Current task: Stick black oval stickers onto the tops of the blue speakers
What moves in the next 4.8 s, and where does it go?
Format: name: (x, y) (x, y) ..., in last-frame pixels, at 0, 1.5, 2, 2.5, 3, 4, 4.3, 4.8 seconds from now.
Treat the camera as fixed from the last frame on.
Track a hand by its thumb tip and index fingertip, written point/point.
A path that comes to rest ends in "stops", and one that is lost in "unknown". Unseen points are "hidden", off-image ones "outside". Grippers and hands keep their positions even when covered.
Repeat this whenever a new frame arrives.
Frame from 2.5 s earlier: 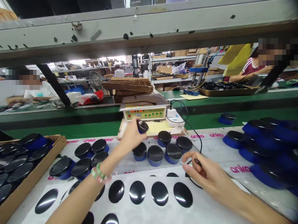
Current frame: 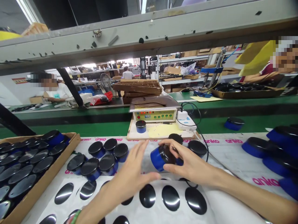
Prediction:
blue speaker with black top: (162, 157) (169, 152) stops
blue speaker with black top: hidden (226, 113) (154, 147) (151, 156) (152, 152) (149, 161) (165, 176) (190, 192)
black charging cable: (207, 151) (222, 159) (225, 133) (223, 148) (212, 147) (210, 145) (205, 119) (226, 136)
right hand: (165, 165)/(164, 151) (222, 106)/(228, 108) (186, 136)/(185, 147) (172, 159)/(180, 171) (164, 153)/(162, 159) (165, 165)/(168, 171) (199, 109)/(204, 119) (170, 141)/(173, 139)

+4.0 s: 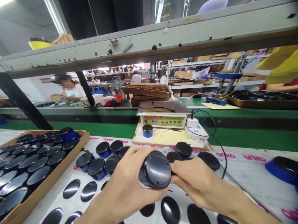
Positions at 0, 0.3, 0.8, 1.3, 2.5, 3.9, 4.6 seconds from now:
blue speaker with black top: (176, 162) (176, 162) (176, 161) (175, 149) hidden (88, 150) (88, 150)
blue speaker with black top: (196, 171) (196, 171) (196, 171) (196, 171) (193, 170) (179, 158) (173, 171)
blue speaker with black top: (183, 150) (183, 150) (182, 147) hidden (170, 160) stops
blue speaker with black top: (155, 170) (170, 188) (199, 212) stops
black charging cable: (226, 162) (220, 131) (245, 152) (241, 149) (225, 185) (228, 146) (223, 152)
left hand: (159, 178)/(159, 149) (173, 201)/(169, 168) (181, 174)/(174, 150) (183, 165)/(167, 135) (105, 138)/(102, 135) (191, 187)/(174, 140) (176, 187)/(171, 154)
right hand: (172, 176)/(175, 184) (213, 119)/(218, 130) (177, 150)/(181, 148) (182, 149)/(175, 137) (191, 169)/(196, 164) (189, 168)/(189, 155) (175, 157)/(191, 163)

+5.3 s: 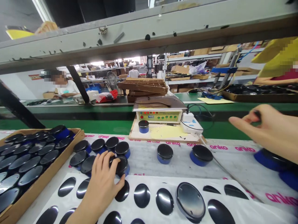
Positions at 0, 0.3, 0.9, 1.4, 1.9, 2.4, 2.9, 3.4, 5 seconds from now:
blue speaker with black top: (143, 126) (143, 126) (143, 126) (143, 126) (143, 126) (143, 126) (143, 126) (151, 124) (137, 214)
blue speaker with black top: (165, 153) (165, 153) (168, 153) (179, 153) (175, 150) (171, 148) (176, 144) (178, 147) (178, 147)
blue speaker with black top: (201, 155) (201, 156) (194, 146) hidden hidden hidden hidden hidden (196, 152)
blue speaker with black top: (190, 201) (193, 203) (192, 168) stops
black charging cable: (229, 143) (233, 142) (246, 155) (245, 155) (243, 154) (243, 153) (244, 154) (235, 151) (230, 163)
left hand: (123, 171)/(122, 162) outside/(194, 184) (174, 166)/(173, 143) (182, 164)/(181, 141) (180, 161)/(171, 138) (176, 157)/(170, 138) (169, 146)/(162, 130) (159, 123)/(152, 115) outside/(132, 194)

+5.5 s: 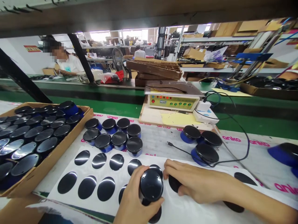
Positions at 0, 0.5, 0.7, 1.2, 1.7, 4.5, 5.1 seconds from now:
blue speaker with black top: (151, 185) (156, 188) (158, 188) (156, 188) (156, 189) hidden hidden
black oval sticker: (175, 183) (165, 184) (160, 185) (158, 187) (158, 187) hidden hidden
left hand: (153, 195)/(147, 168) (161, 202)/(152, 167) (163, 205)/(154, 168) (164, 204)/(154, 169) (164, 204)/(154, 168) (187, 180)/(200, 173) (191, 141)/(186, 123)

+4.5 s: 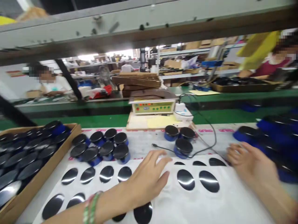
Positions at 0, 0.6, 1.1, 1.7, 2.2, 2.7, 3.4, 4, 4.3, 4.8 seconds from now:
blue speaker with black top: (171, 133) (171, 132) (169, 135) (166, 131) (168, 136) (167, 134) (166, 129) (138, 122) (136, 124) (134, 128)
blue speaker with black top: (187, 134) (187, 134) (186, 128) (185, 127) (179, 120) (140, 140) (140, 140) (140, 140) (140, 140) (137, 144)
blue speaker with black top: (183, 148) (183, 148) (183, 148) (183, 148) (183, 148) (183, 148) (183, 148) (179, 142) (177, 144) (178, 137)
left hand: (165, 173)/(173, 164) (171, 139)/(165, 125) (175, 140)/(167, 122) (172, 137)/(164, 123) (174, 144)/(170, 130) (172, 136)/(165, 124) (171, 136)/(163, 115) (142, 124)/(139, 117) (143, 129)/(140, 133) (135, 152)/(139, 145)
right hand: (232, 137)/(222, 139) (177, 148)/(180, 144) (183, 130)/(178, 124) (184, 128)/(178, 123) (178, 118)/(173, 114) (140, 133)/(139, 126) (165, 128)/(160, 119) (182, 146)/(171, 141) (179, 145)/(170, 142) (178, 138)/(170, 132)

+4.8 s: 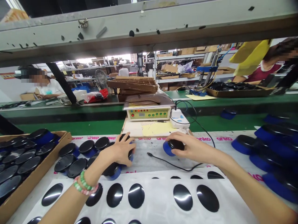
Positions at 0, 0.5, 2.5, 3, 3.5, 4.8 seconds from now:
blue speaker with black top: (174, 147) (165, 137) (178, 141) stops
black oval sticker: (183, 197) (183, 197) (183, 197) (183, 197) hidden (215, 176)
left hand: (128, 164)/(132, 156) (160, 164)/(162, 153) unknown
right hand: (174, 150)/(165, 142) (168, 141)/(163, 131) (213, 112)/(217, 109) unknown

